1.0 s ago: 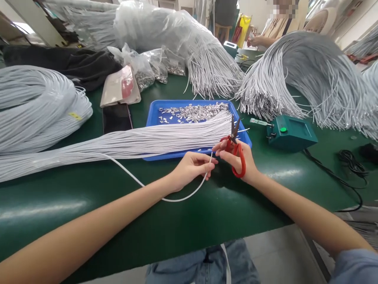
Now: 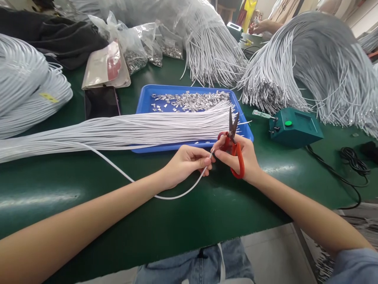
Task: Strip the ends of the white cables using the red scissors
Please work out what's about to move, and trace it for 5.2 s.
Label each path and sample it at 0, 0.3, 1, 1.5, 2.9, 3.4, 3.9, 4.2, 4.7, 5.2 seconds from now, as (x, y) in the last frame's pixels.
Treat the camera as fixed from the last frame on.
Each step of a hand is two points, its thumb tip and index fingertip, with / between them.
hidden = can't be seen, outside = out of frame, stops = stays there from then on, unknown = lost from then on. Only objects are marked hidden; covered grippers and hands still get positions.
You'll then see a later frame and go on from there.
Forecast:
red-handled scissors: (233, 144) (233, 144) (229, 150) (219, 153) (248, 143) (246, 146) (247, 143) (243, 149) (239, 149) (241, 139)
white cable: (159, 196) (160, 197) (151, 197) (143, 200) (168, 201) (132, 189) (161, 199) (158, 201) (122, 190) (159, 201)
left hand: (218, 161)/(214, 165) (218, 163)/(214, 167) (213, 153)/(213, 159) (208, 149)/(208, 157) (220, 162)/(220, 168) (225, 162)/(220, 162) (222, 159)/(217, 161) (221, 164)/(215, 164) (218, 160)/(213, 162) (221, 167)/(220, 170)
right hand: (214, 150)/(219, 150) (212, 153)/(221, 151) (216, 151)/(223, 152) (211, 160)/(221, 155) (221, 153)/(236, 152) (220, 153)/(232, 151) (225, 148)/(235, 151) (220, 153)/(232, 154) (221, 152)/(226, 152) (232, 140)/(233, 138)

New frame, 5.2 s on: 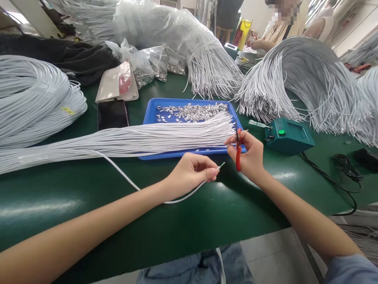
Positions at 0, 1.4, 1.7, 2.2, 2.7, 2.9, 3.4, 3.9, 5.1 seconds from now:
red-handled scissors: (238, 147) (261, 128) (263, 128) (234, 146) (236, 151) (235, 151) (234, 153) (236, 149) (220, 159)
white cable: hidden (186, 140) (178, 192) (161, 196) (166, 199) (165, 199) (167, 200) (165, 199) (161, 197)
left hand: (220, 172)/(220, 176) (181, 138)/(182, 139) (237, 242)/(232, 246) (215, 160)/(213, 157) (219, 166)/(215, 166) (218, 164)/(215, 166) (219, 167)/(215, 170) (215, 164)/(215, 164) (209, 158)/(214, 158)
right hand: (230, 148)/(231, 146) (248, 126)/(251, 132) (251, 123)/(249, 130) (219, 152)/(225, 149) (216, 159)/(224, 156) (216, 156)/(224, 156) (214, 159)/(223, 159) (219, 152)/(224, 154) (213, 166)/(223, 162)

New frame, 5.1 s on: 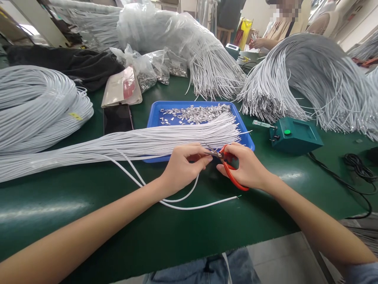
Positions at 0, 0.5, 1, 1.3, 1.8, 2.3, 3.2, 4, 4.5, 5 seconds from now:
red-handled scissors: (225, 160) (244, 152) (245, 162) (248, 162) (255, 153) (248, 159) (243, 134) (252, 135) stops
white cable: (167, 200) (181, 197) (157, 187) (158, 191) (159, 190) (159, 191) (155, 194) (177, 197) stops
left hand: (214, 159)/(219, 159) (217, 152)/(218, 159) (224, 170)/(224, 172) (224, 171)/(222, 173) (223, 168)/(223, 174) (223, 168)/(223, 178) (223, 174)/(226, 177) (177, 151)/(178, 158) (161, 149)/(163, 154) (164, 145)/(162, 152)
right hand: (218, 168)/(228, 164) (228, 153)/(235, 156) (223, 165)/(234, 165) (225, 165)/(235, 166) (234, 156)/(241, 158) (225, 163)/(235, 162) (241, 136)/(240, 133) (241, 133)/(246, 137) stops

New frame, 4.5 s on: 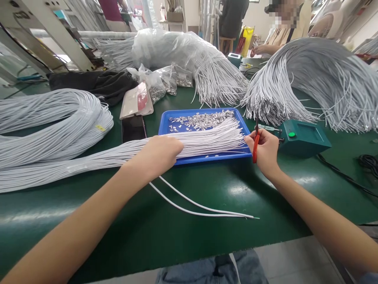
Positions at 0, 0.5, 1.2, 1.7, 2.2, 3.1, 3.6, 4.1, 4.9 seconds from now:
red-handled scissors: (256, 138) (255, 139) (265, 133) (239, 156) (237, 160) (239, 162) (229, 164) (228, 166) (250, 161)
white cable: (184, 145) (183, 145) (186, 230) (182, 204) (186, 205) (187, 206) (180, 201) (179, 202) (189, 209)
left hand: (171, 154)/(173, 158) (174, 150)/(172, 156) outside (225, 168)/(222, 175) (225, 172)/(222, 175) (226, 173)/(223, 177) (219, 161)/(218, 168) (221, 166)/(220, 170) (230, 174)/(228, 181)
right hand: (242, 137)/(248, 140) (244, 139)/(248, 142) (252, 128)/(255, 134) (221, 163)/(232, 163) (219, 167)/(229, 165) (224, 163)/(231, 165) (224, 168)/(229, 165) (223, 172)/(228, 167) (229, 170)/(240, 167)

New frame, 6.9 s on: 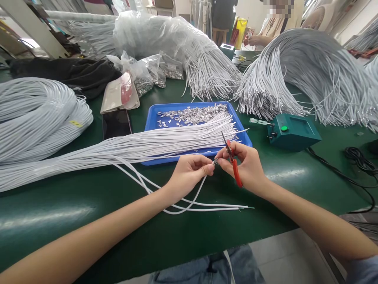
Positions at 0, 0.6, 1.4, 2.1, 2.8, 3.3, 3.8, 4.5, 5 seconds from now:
red-handled scissors: (232, 159) (241, 133) (244, 135) (242, 136) (244, 136) (250, 132) (233, 150) stops
white cable: (170, 212) (160, 190) (177, 203) stops
white cable: hidden hidden hidden hidden (170, 138) (157, 212) (170, 201) (174, 198) (175, 198)
left hand: (219, 166)/(216, 170) (222, 184)/(227, 184) (149, 153)/(157, 161) (159, 152)/(162, 159) (163, 140)/(161, 146) outside (217, 168)/(212, 170) (219, 169)/(215, 174) (222, 175)/(215, 175)
right hand: (219, 161)/(225, 161) (238, 137)/(236, 134) (236, 133)/(239, 136) (234, 135)/(237, 138) (234, 135)/(238, 138) (235, 133)/(239, 136) (214, 156)/(223, 157) (213, 158)/(222, 158) (212, 165)/(223, 159)

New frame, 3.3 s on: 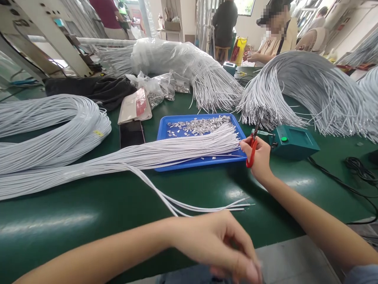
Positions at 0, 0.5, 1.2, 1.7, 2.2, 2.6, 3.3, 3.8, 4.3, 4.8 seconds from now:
red-handled scissors: (253, 142) (238, 158) (237, 158) (237, 160) (238, 161) (235, 162) (229, 169) (231, 171) (248, 159) (246, 165)
white cable: (174, 211) (182, 203) (186, 200) (187, 200) (186, 201) (187, 200) (188, 198) (164, 185) (197, 202) (198, 203)
left hand: (267, 282)/(260, 278) (224, 174)/(219, 176) (226, 175)/(222, 180) (229, 180)/(222, 180) (228, 178)/(222, 184) (225, 171)/(224, 174) (223, 171)/(226, 172) (221, 172)/(224, 173) (227, 175)/(226, 178) (229, 178)/(226, 182)
right hand: (240, 142)/(243, 145) (221, 163)/(229, 164) (221, 165)/(228, 165) (220, 171)/(230, 166) (220, 172)/(230, 167) (226, 164)/(230, 162) (224, 176)/(226, 170) (225, 175)/(228, 172) (227, 168)/(237, 164) (227, 172)/(238, 169)

